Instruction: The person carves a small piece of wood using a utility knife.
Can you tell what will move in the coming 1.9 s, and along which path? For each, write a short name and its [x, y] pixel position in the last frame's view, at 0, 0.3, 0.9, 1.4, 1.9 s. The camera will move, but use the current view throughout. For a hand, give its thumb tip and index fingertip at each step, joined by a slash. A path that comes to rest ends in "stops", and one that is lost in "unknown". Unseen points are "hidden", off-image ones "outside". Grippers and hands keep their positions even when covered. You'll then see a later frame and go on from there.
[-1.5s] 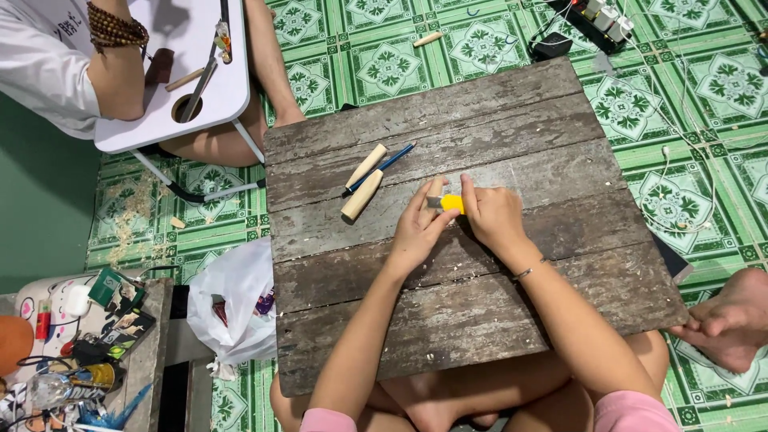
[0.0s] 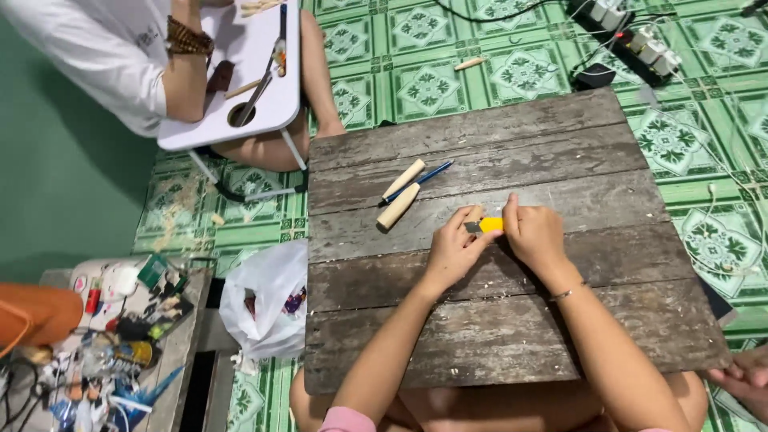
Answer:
left hand: [498, 233]/[484, 214] [495, 234]/[478, 207] [495, 232]/[477, 197] [496, 231]/[476, 226] [495, 235]/[477, 228]

